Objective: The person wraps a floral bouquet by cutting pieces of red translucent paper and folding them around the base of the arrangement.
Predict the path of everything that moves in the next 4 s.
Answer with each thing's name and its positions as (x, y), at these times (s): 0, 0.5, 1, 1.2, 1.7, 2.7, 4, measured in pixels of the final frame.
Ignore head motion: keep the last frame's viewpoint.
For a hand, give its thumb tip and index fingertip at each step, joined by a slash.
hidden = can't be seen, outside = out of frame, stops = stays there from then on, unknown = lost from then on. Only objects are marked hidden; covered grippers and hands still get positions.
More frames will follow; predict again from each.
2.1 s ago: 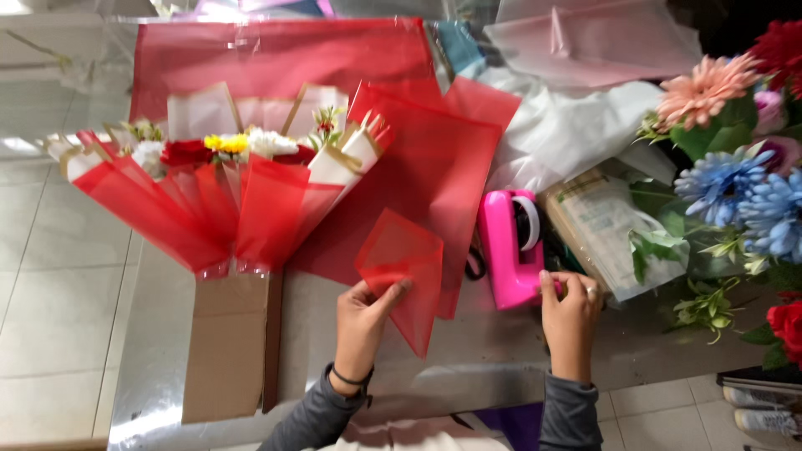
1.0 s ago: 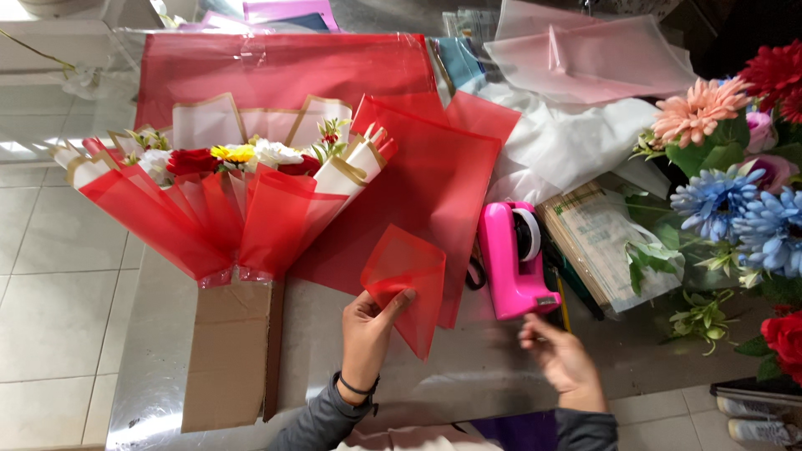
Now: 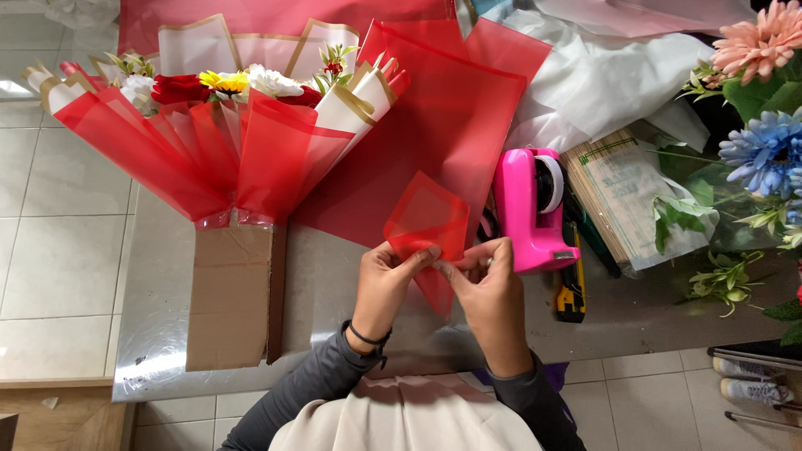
small folded red paper piece: (427, 228) (429, 224) (401, 223) (402, 223) (397, 234) (417, 233) (429, 304)
left hand: (439, 246)/(435, 251) (436, 237)/(439, 236) (416, 238)/(430, 247) (413, 244)/(425, 247) (439, 257)/(437, 255) (438, 264)/(436, 262) (449, 300)/(449, 295)
right hand: (437, 262)/(469, 258) (440, 257)/(452, 273) (413, 276)/(428, 251) (464, 262)/(468, 243) (455, 264)/(456, 253) (442, 283)/(448, 262) (467, 307)/(464, 306)

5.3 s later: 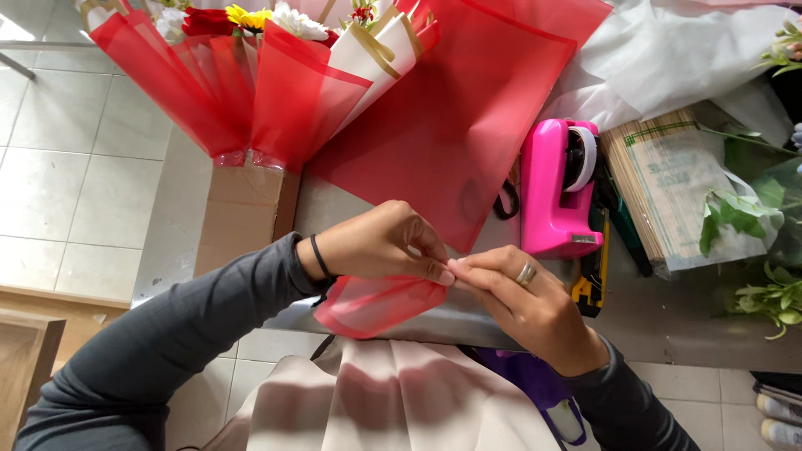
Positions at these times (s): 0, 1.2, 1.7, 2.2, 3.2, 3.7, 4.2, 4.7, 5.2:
flower bouquet with red wrap and cardboard base: (251, 106) (272, 119) (311, 164) (313, 168) (288, 151) stops
small folded red paper piece: (380, 303) (374, 182) (298, 140) (317, 154) (307, 147) (304, 137) (310, 145) (307, 148) (307, 152)
left hand: (453, 281)/(451, 277) (269, 208)/(242, 220) (355, 277)/(350, 293) (349, 280)/(332, 298) (261, 190)/(277, 192) (292, 185)/(315, 151) (274, 126)/(273, 129) (328, 245)/(329, 209) (344, 249)/(331, 205)
right hand: (452, 272)/(453, 274) (415, 205)/(418, 209) (322, 190)/(326, 196) (334, 202)/(334, 206) (334, 189)/(339, 201) (334, 197)/(332, 198) (332, 197)/(331, 199) (326, 208)/(333, 206) (333, 245)/(342, 230)

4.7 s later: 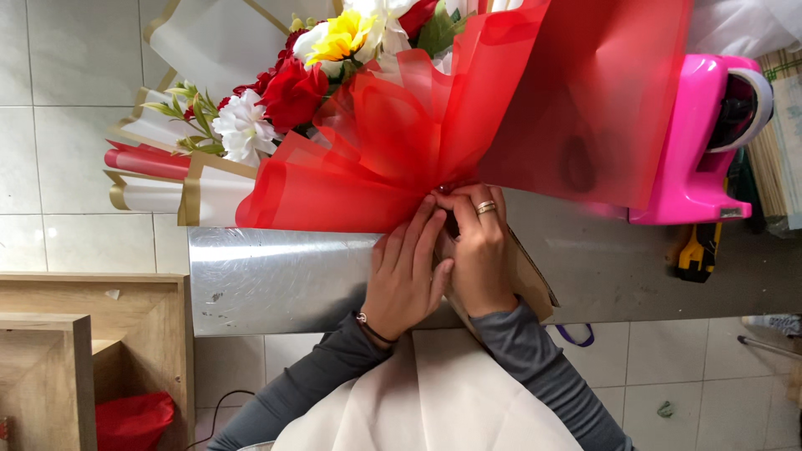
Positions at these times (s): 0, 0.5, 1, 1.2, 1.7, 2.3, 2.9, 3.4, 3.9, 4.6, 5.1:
small folded red paper piece: (395, 125) (393, 132) (401, 136) (395, 134) (392, 133) (380, 138) (383, 134) (384, 127) (384, 123) (387, 122) (394, 124)
left hand: (449, 258)/(441, 211) (470, 262)/(443, 205) (477, 271)/(437, 216) (473, 262)/(436, 218) (446, 219)/(441, 212) (433, 216)/(423, 210) (426, 209)/(403, 189) (419, 209)/(400, 188) (421, 209)/(398, 186) (413, 212)/(400, 185) (426, 214)/(415, 193)
right hand: (430, 206)/(436, 202) (434, 245)/(442, 225) (454, 244)/(446, 225) (709, 213)/(693, 205) (757, 157)/(734, 173) (731, 257)/(720, 261) (441, 215)/(440, 206) (437, 205)/(440, 198) (434, 211)/(432, 202) (438, 195)/(458, 179) (433, 187)/(498, 125)

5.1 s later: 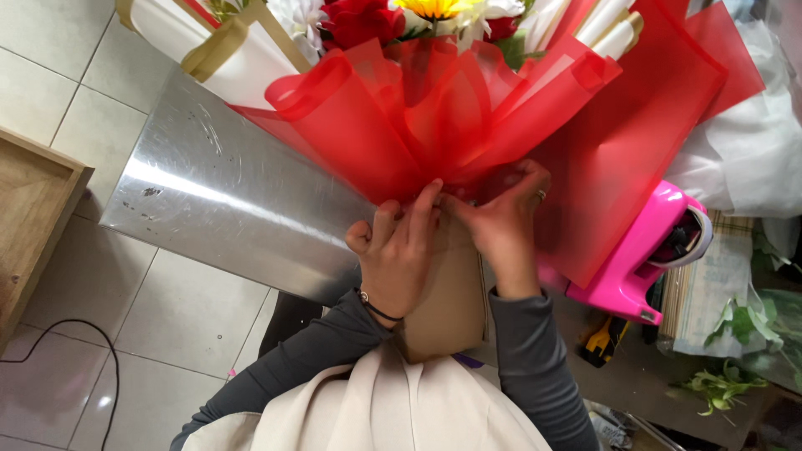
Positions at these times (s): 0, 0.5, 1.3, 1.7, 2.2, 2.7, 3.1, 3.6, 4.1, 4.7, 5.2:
flower bouquet with red wrap and cardboard base: (436, 119) (436, 119) (431, 135) (428, 125) (427, 118) (427, 118) (427, 118) (427, 118) (427, 118) (427, 118) (418, 107)
left hand: (431, 207)/(436, 182) (426, 213)/(335, 195) (420, 187)/(343, 171) (394, 195)/(336, 166) (569, 357)/(592, 342) (584, 346)/(632, 325) (635, 326)/(618, 338) (608, 318)/(577, 326) (417, 255)/(421, 209) (392, 241)/(397, 210) (406, 218)/(337, 174)
right hand: (445, 187)/(523, 162) (439, 186)/(518, 154) (439, 189)/(497, 164) (579, 235)/(589, 221) (658, 267)/(642, 266) (653, 399)/(625, 367) (602, 397)/(576, 367) (589, 360)/(566, 365) (447, 212)/(484, 221) (419, 199)/(453, 211) (414, 191)/(447, 212)

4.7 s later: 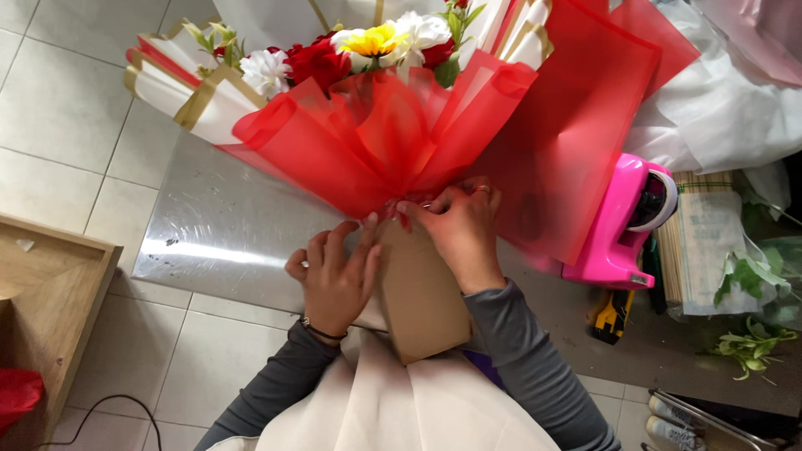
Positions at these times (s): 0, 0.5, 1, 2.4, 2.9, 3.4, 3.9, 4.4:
flower bouquet with red wrap and cardboard base: (382, 138) (380, 132) (385, 138) (383, 141) (386, 137) (406, 116) (506, 64) (526, 46)
small folded red paper piece: (391, 129) (394, 125) (391, 129) (387, 128) (391, 124) (411, 101) (455, 193) (453, 225)
left hand: (378, 247)/(378, 220) (388, 226)/(324, 201) (394, 213)/(305, 189) (394, 205)/(310, 183) (367, 211)/(332, 194) (357, 212)/(341, 182) (426, 180)/(429, 109) (443, 132)/(444, 72)
right hand: (399, 209)/(432, 216) (395, 205)/(429, 219) (413, 204)/(445, 213) (445, 204)/(456, 195) (451, 202)/(451, 203) (437, 212)/(424, 204) (491, 171)/(497, 128) (541, 166)/(556, 118)

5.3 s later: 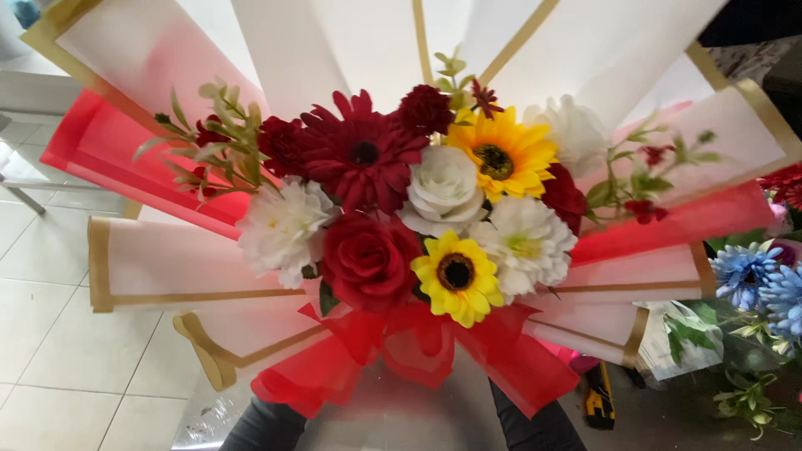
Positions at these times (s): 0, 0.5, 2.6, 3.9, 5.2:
flower bouquet with red wrap and cardboard base: (420, 225) (303, 225) (194, 244) (292, 214) (292, 214)
small folded red paper piece: (414, 345) (315, 214) hidden (268, 205) (268, 205)
red translucent paper strip: hidden hidden (467, 207) (411, 324) (400, 300)
black-handled scissors: hidden hidden (495, 307) (487, 306) (501, 404)
left hand: (399, 282)/(393, 270) (319, 275)/(299, 271) (172, 313)/(189, 314) (381, 290)/(360, 270) (447, 322)/(427, 294)
right hand: (446, 274)/(461, 224) (438, 346)/(457, 292) (450, 243)/(470, 222) (485, 322)/(496, 312) (513, 432)/(509, 409)

